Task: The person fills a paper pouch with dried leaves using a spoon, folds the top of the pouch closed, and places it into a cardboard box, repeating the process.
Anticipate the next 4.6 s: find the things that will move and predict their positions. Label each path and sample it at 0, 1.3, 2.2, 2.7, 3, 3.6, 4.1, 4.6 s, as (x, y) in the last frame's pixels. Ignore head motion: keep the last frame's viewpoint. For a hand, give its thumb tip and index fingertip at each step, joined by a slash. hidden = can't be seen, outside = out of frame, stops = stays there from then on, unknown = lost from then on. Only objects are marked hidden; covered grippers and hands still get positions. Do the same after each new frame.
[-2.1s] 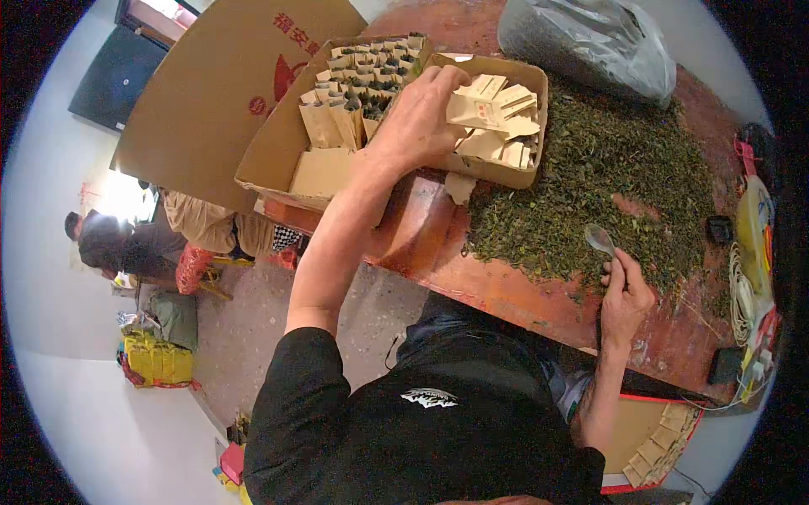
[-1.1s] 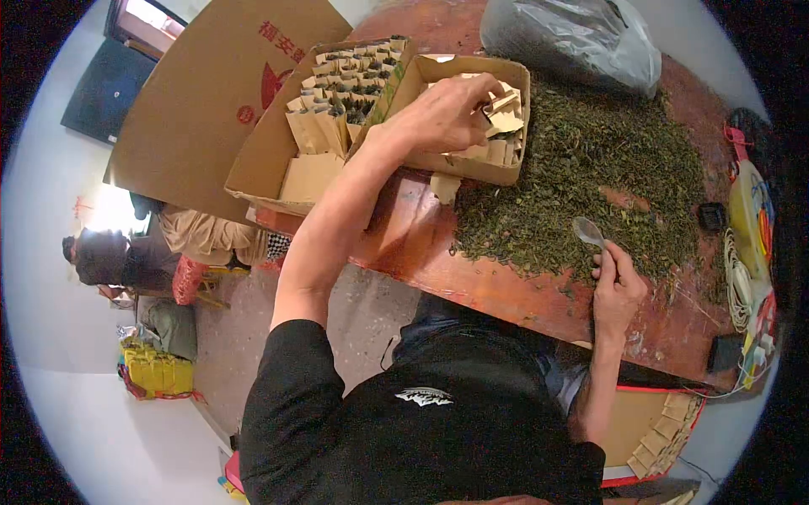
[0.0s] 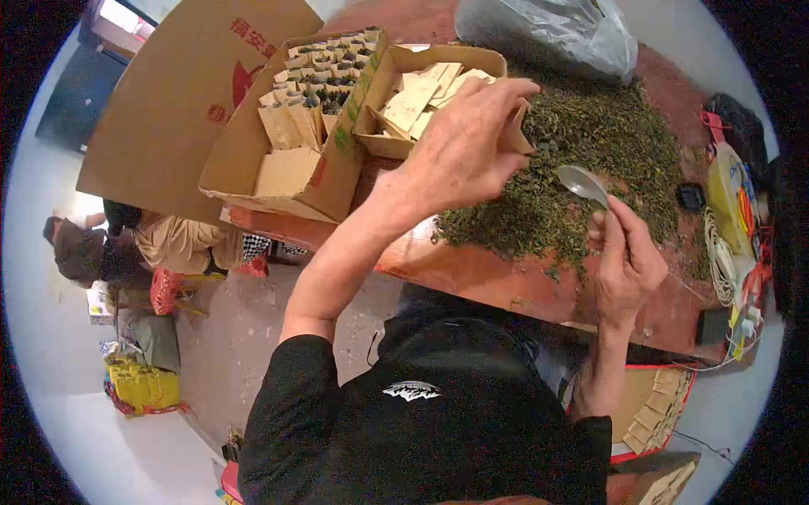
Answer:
metal spoon: (589, 188) (557, 192) (538, 194) (549, 193) (544, 194) (546, 199) (560, 198) (590, 194)
kraft paper pouch with foil lining: (516, 134) (521, 184) (511, 190) (513, 189) (514, 194) (525, 194) stops
left hand: (514, 157)/(532, 92) (525, 206)/(531, 146) (503, 214)/(505, 170) (504, 214)/(507, 173) (506, 214)/(509, 176) (521, 212)/(523, 180) stops
right hand: (611, 216)/(610, 196) (580, 209)/(577, 192) (562, 228)/(542, 200) (569, 229)/(556, 202) (568, 222)/(556, 200) (562, 222)/(553, 203) (578, 222)/(574, 203) (608, 215)/(608, 201)

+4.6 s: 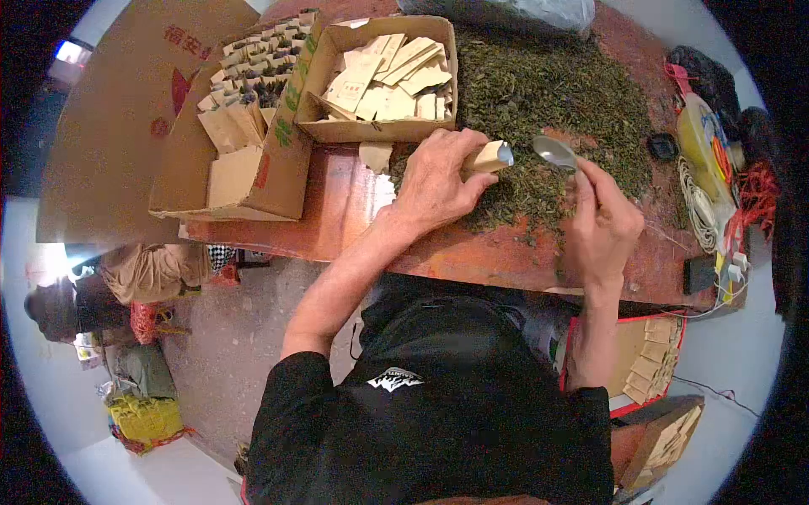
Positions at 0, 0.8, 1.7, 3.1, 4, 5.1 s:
metal spoon: (560, 154) (537, 141) (544, 139) (504, 136) (542, 170) (529, 146)
kraft paper pouch with foil lining: (488, 157) (482, 157) (480, 153) (476, 147) stops
left hand: (489, 177)/(484, 143) (486, 176)/(480, 144) (486, 176)/(475, 139) (487, 169)/(469, 132) stops
right hand: (582, 175)/(581, 160) (547, 142)/(544, 137) (561, 136)/(552, 136) (524, 154)/(516, 135) (557, 174)/(556, 172) (546, 143)/(538, 139)

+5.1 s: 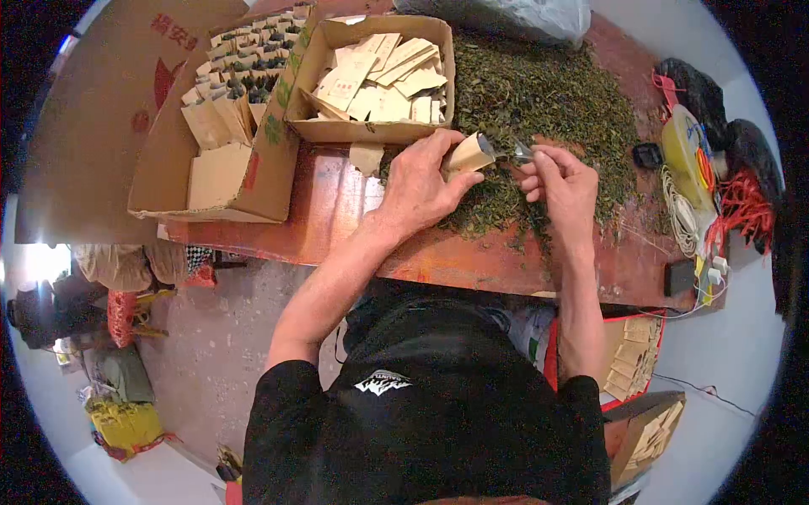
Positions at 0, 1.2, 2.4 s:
metal spoon: (522, 153) (521, 147) (489, 143)
right hand: (540, 151)/(531, 147) (540, 155)/(530, 143) (513, 166)/(499, 146)

